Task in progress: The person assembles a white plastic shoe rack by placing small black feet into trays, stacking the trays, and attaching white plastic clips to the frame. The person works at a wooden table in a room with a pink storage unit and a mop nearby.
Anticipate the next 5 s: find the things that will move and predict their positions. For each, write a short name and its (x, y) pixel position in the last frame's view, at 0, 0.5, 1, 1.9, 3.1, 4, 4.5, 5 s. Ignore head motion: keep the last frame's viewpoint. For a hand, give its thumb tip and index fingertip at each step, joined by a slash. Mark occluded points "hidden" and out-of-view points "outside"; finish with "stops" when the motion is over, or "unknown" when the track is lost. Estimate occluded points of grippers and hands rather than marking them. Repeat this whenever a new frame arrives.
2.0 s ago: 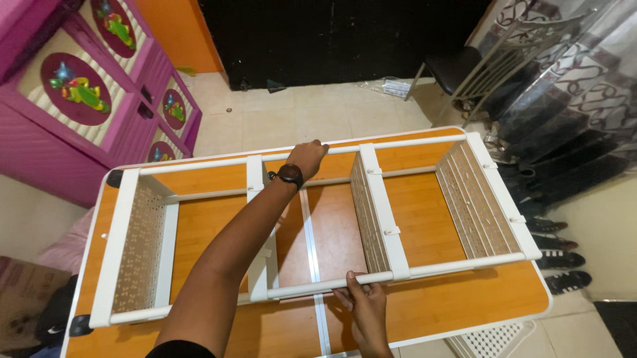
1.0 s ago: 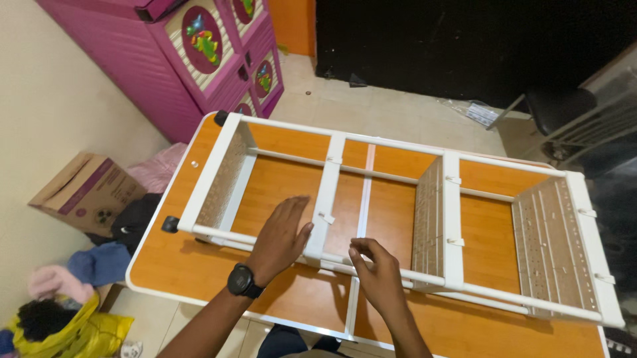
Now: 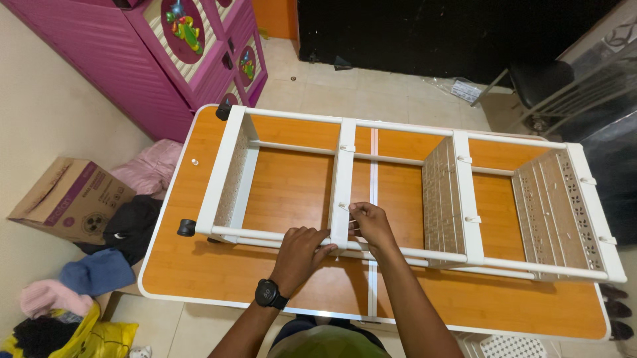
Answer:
small white plastic hook clip: (344, 206) (345, 208) (345, 208) (355, 207) (448, 246) (576, 330) (574, 315) (569, 312)
left hand: (334, 248)/(327, 235) (335, 247)/(328, 234) (345, 251)/(329, 211) (346, 253)/(331, 210) (475, 252)/(485, 240) (593, 329)/(594, 321) (592, 313)/(593, 309) (579, 308)/(580, 306)
right hand: (351, 206)/(348, 211) (352, 202)/(348, 209) (351, 202)/(349, 212) (362, 199)/(355, 208) (484, 252)/(481, 244) (600, 344)/(613, 340) (584, 323)/(594, 322) (574, 319)/(582, 317)

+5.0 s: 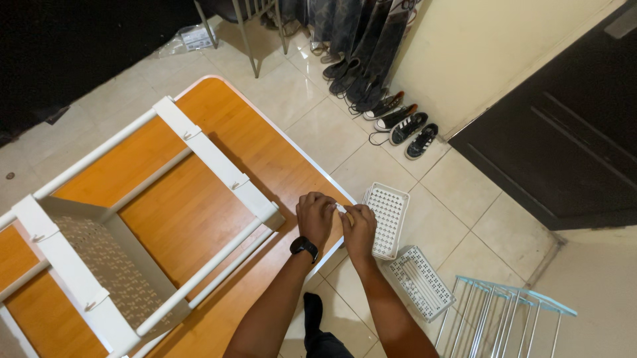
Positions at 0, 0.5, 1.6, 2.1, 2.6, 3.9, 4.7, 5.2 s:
small white plastic hook clip: (340, 208) (340, 207) hidden (339, 195) stops
left hand: (334, 207)/(334, 204) (333, 206)/(332, 203) (297, 246)/(290, 234) outside outside outside outside outside
right hand: (341, 214)/(345, 207) (339, 214)/(346, 205) (298, 217)/(303, 202) (101, 324)/(96, 302) outside outside (1, 273)/(7, 279) outside

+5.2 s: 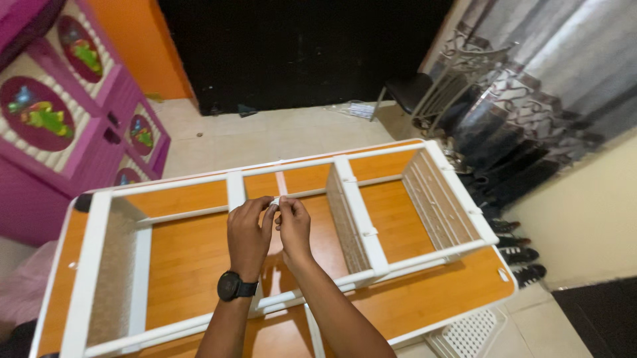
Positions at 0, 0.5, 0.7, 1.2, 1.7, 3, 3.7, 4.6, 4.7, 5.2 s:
small white plastic hook clip: (276, 202) (382, 220) (425, 231) (494, 265) (501, 304) (486, 299) (506, 285) stops
left hand: (274, 206)/(270, 199) (371, 225)/(369, 216) (410, 231)/(409, 220) (474, 263)/(471, 254) (488, 302)/(489, 294) (480, 299)/(482, 287) (510, 291)/(513, 280) (376, 254)/(369, 234) (376, 256)/(369, 233) (368, 253)/(359, 233)
right hand: (283, 198)/(278, 205) (373, 226)/(375, 217) (412, 240)/(414, 227) (480, 276)/(490, 262) (488, 314)/(496, 308) (474, 305)/(485, 303) (498, 292)/(508, 285) (380, 235)/(381, 228) (371, 234)/(372, 233) (361, 232)/(360, 243)

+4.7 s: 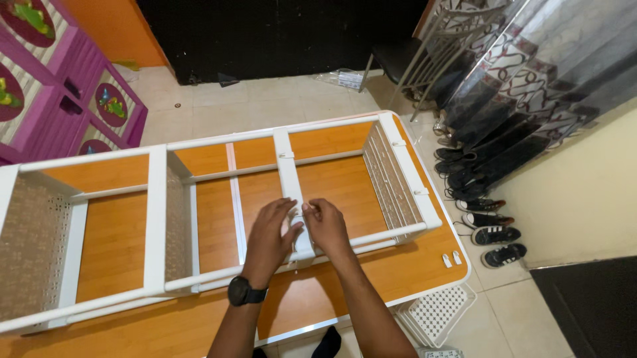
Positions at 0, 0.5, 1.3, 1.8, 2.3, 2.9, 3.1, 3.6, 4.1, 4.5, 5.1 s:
small white plastic hook clip: (299, 213) (294, 211) (298, 209) (301, 207) (306, 205) (328, 209) (359, 227) (420, 274) (419, 283) (416, 277) (413, 277)
left hand: (301, 226)/(294, 202) (299, 223)/(291, 202) (299, 221)/(293, 201) (300, 223)/(292, 202) (300, 223)/(292, 201) (319, 217)/(321, 206) (348, 230)/(350, 220) (410, 271)/(412, 262) (412, 278)/(414, 274) (413, 276)/(416, 271) (412, 276)/(414, 267)
right hand: (304, 204)/(310, 203) (304, 202)/(305, 213) (312, 198)/(311, 212) (314, 197)/(313, 210) (317, 195)/(314, 207) (336, 206)/(331, 209) (358, 230)/(365, 219) (410, 284)/(421, 273) (412, 290)/(419, 284) (411, 285)/(417, 281) (409, 285)/(419, 279)

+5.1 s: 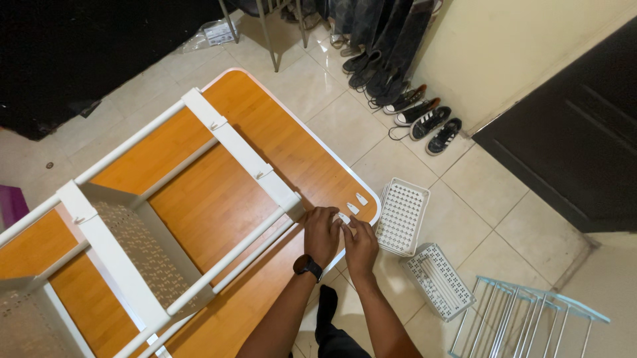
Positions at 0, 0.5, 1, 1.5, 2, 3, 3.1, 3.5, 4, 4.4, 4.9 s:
small white plastic hook clip: (343, 218) (318, 211) stops
small white plastic hook clip: (86, 217) (86, 217) (86, 217) (86, 217) (82, 194) (88, 191) (90, 191) (102, 185) (19, 189) (131, 199) (285, 215)
left hand: (339, 220)/(337, 211) (320, 236)/(316, 224) (145, 269)/(139, 259) (73, 223)/(53, 210) (107, 200)/(85, 185) (103, 198)/(85, 184) (103, 197)/(86, 184) (102, 199)/(83, 182) (53, 187)/(45, 180) (160, 193)/(156, 180) (288, 216)/(285, 208)
right hand: (344, 227)/(352, 216) (325, 234)/(331, 220) (174, 244)/(172, 229) (110, 195)/(120, 187) (124, 179)/(131, 187) (126, 173)/(131, 184) (128, 172)/(133, 184) (133, 167)/(140, 177) (108, 166)/(115, 171) (197, 198)/(197, 179) (304, 225)/(308, 210)

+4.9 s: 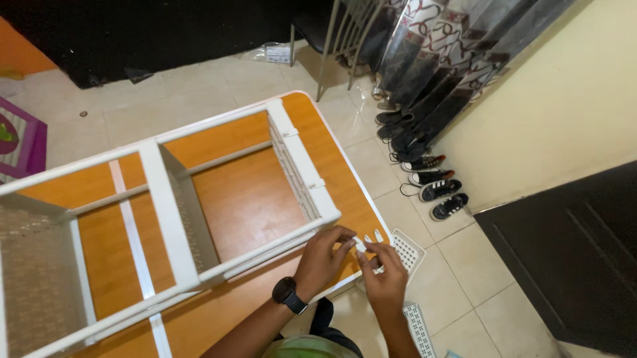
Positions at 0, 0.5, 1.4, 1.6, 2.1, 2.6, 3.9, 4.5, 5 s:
small white plastic hook clip: (359, 244) (348, 260) stops
small white plastic hook clip: (317, 185) (317, 185) (317, 185) (317, 185) (317, 185) (308, 185) (318, 181) (344, 191) (373, 213)
left hand: (352, 245)/(350, 237) (341, 259)/(342, 253) (340, 256)/(340, 249) (342, 264)/(343, 260) (322, 215)/(313, 200) (317, 200)/(306, 176) (319, 199)/(306, 177) (333, 192)/(334, 186) (365, 210)/(363, 205)
right hand: (359, 257)/(365, 245) (344, 268)/(349, 262) (345, 268)/(352, 259) (348, 267)/(354, 260) (340, 203)/(343, 192) (310, 180)/(308, 186) (324, 173)/(321, 181) (340, 191)/(342, 181) (371, 220)/(373, 210)

